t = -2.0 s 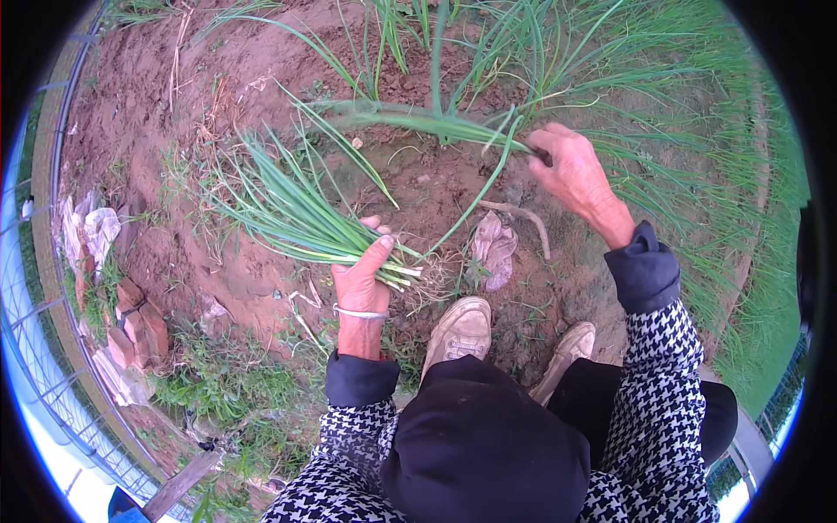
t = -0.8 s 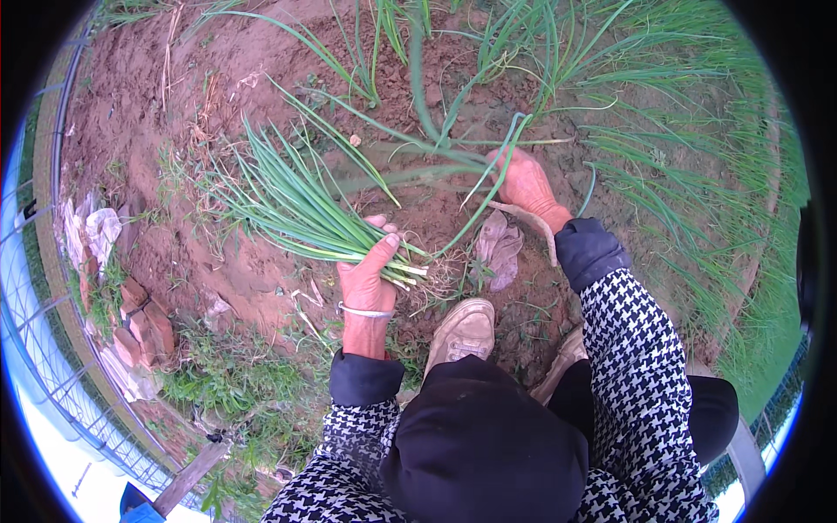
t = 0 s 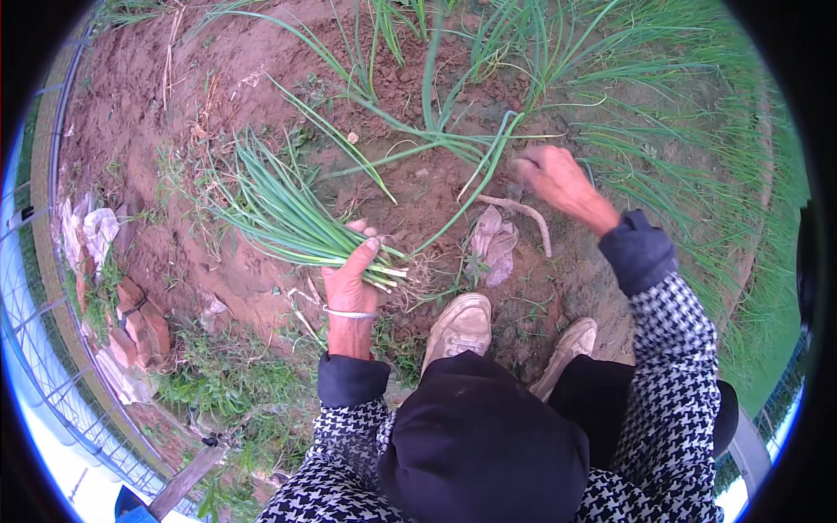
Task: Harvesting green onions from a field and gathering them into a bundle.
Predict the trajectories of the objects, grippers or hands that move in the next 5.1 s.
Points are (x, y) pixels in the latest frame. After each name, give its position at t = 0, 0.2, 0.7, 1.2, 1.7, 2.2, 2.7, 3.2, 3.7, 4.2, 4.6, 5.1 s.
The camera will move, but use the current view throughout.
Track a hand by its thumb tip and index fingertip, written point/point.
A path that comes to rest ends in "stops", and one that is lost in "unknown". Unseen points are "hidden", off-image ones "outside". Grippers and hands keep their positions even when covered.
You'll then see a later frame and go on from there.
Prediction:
bundle of green onions: (307, 228) (336, 193) (418, 117) (414, 121) (372, 142) (272, 233) (292, 221) (286, 221) (300, 223) (316, 213) (319, 219) (334, 213)
curved wooden stick: (528, 212) (531, 214) (516, 215) (601, 204) (575, 187) (559, 204) (567, 230) (574, 234) (565, 276) (579, 251) (614, 258) (615, 210)
left hand: (376, 241)/(359, 222) (408, 225)/(395, 213) (434, 191)/(416, 185) (430, 196)/(411, 189) (410, 193)/(402, 193) (323, 239)/(318, 239) (344, 234)/(341, 234) (340, 233)/(338, 234) (343, 237)/(351, 237) (363, 230)/(368, 224) (370, 234)/(371, 226) (379, 232)/(381, 225)
right hand: (515, 176)/(521, 173) (517, 221)/(529, 229) (499, 214)/(508, 210) (598, 211)/(593, 204) (572, 198)/(575, 192) (565, 214)/(567, 199) (568, 242)/(570, 235) (567, 237)/(567, 234) (568, 284)/(568, 278) (574, 256)/(571, 254) (612, 275)/(606, 253) (612, 214)/(610, 205)

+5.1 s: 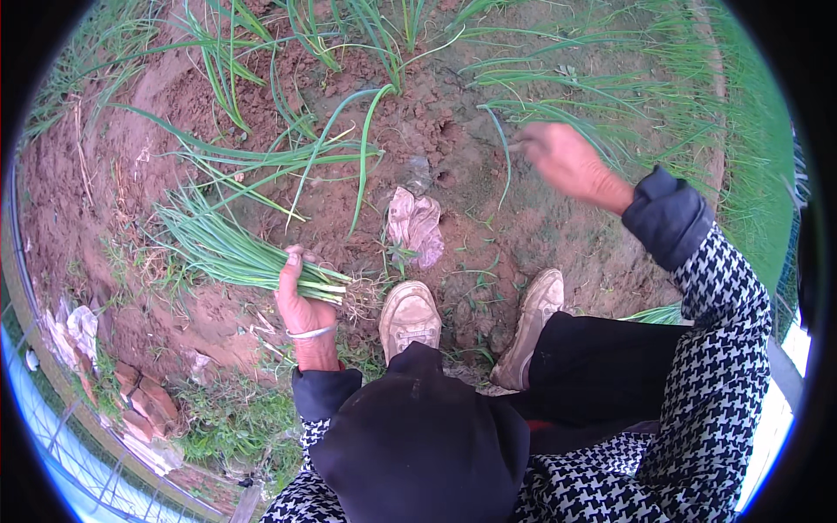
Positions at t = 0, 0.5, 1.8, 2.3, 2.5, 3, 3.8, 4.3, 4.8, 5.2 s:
bundle of green onions: (243, 255) (238, 251) (253, 251) (256, 250) (257, 252) (266, 253) (270, 255) (237, 280) (233, 285) (232, 266)
curved wooden stick: (536, 148) (568, 177) (548, 215) (505, 285) (530, 237) hidden hidden hidden hidden hidden
green onion seedling: hidden hidden hidden hidden hidden hidden (315, 262) (282, 202) (325, 156) (321, 145)
left hand: (290, 257)/(292, 249) (292, 255)/(294, 246) (306, 250)/(307, 242) (307, 249)/(308, 241) (312, 252)/(312, 243) (333, 260)/(325, 244) (339, 273)/(324, 233) (300, 293)/(284, 261) (298, 295)/(282, 265) (307, 290)/(294, 260)
right hand: (535, 154)/(531, 145) (581, 188)/(574, 171) (560, 223)/(554, 211) (517, 298)/(511, 275) (529, 248)/(524, 231) (421, 258)/(424, 247) (398, 281)/(400, 266) (372, 223)/(365, 206) (375, 186)/(373, 174) (377, 187)/(379, 168)

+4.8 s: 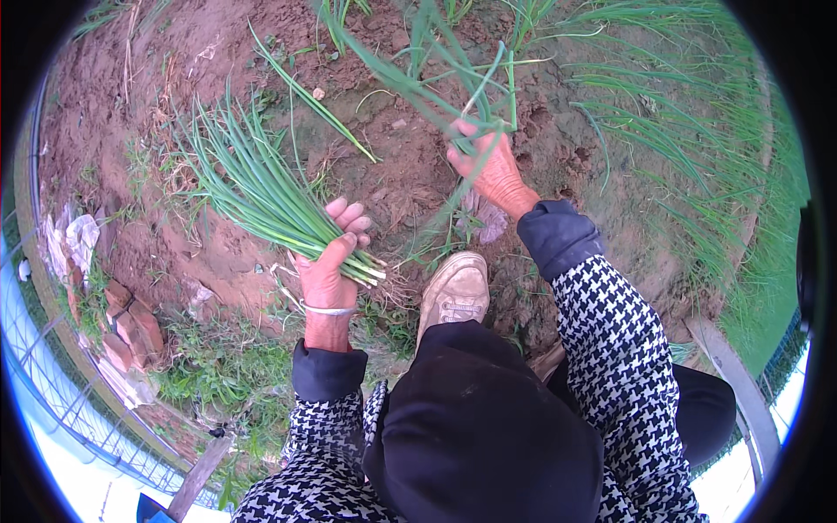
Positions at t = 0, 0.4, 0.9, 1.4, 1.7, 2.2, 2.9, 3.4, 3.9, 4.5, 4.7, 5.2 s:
bundle of green onions: (277, 209) (282, 187) (286, 196) (286, 186) (293, 198) (313, 194) (330, 181) (339, 185) (315, 170) (315, 171) (323, 169) (326, 172)
green onion seedling: (425, 98) (420, 87) (387, 100) (383, 103) (389, 99) (422, 76) stops
green onion seedling: hidden hidden hidden hidden hidden hidden (414, 194) (415, 205) (528, 272) (643, 83) (605, 71) (594, 69)
left hand: (352, 237)/(338, 201) (365, 233)/(353, 198) (364, 236)/(352, 199) (348, 213)/(361, 207) (363, 215)/(361, 204) (392, 205)/(381, 196) (419, 208)/(401, 175) (438, 223)/(422, 205) (382, 208)/(366, 182) (389, 210)/(371, 184) (395, 211)/(376, 184) (395, 212)/(378, 187)
right hand: (455, 147)/(456, 135) (453, 150)/(459, 132) (445, 152)/(440, 130) (440, 157)/(442, 140) (443, 154)/(439, 134) (441, 212)/(447, 211) (471, 215)/(458, 205) (469, 226)/(469, 213) (598, 269)/(600, 263) (567, 149)/(558, 139) (561, 136)/(563, 126) (544, 119)/(552, 110)

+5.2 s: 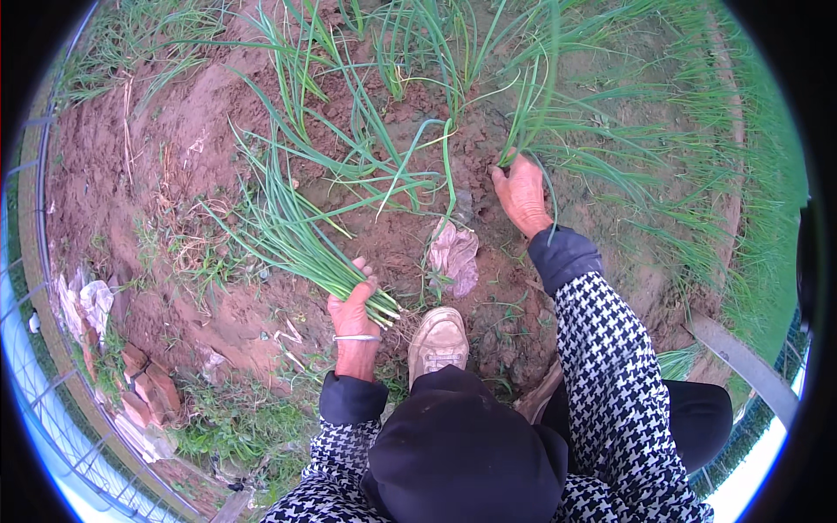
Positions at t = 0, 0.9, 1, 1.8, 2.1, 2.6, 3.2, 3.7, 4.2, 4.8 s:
bundle of green onions: (309, 252) (316, 258) (320, 263) (343, 253) (352, 253) (337, 256) (338, 259) (335, 261) (338, 265) (357, 257)
green onion seedling: (523, 115) (499, 112) (508, 116) (512, 123) stops
green onion seedling: hidden hidden hidden (390, 262) (394, 258) (436, 148) (416, 202) (421, 215) (424, 199) (424, 193)
left hand: (371, 281)/(355, 260) (371, 280)/(367, 265) (376, 280)/(372, 264) (402, 279)/(389, 249) (414, 293)/(404, 262) (400, 290)/(388, 258) (401, 292)/(390, 263) (386, 286)/(391, 273) (397, 286)/(393, 269) (409, 279)/(407, 259)
right hand: (496, 170)/(502, 159) (494, 172)/(493, 160) (496, 174)/(495, 160) (451, 298)/(446, 287) (464, 297)/(461, 286) (498, 218)/(500, 207) (483, 219)/(485, 206) (488, 219)/(487, 207) (494, 226)/(498, 219) (439, 307)/(451, 295)

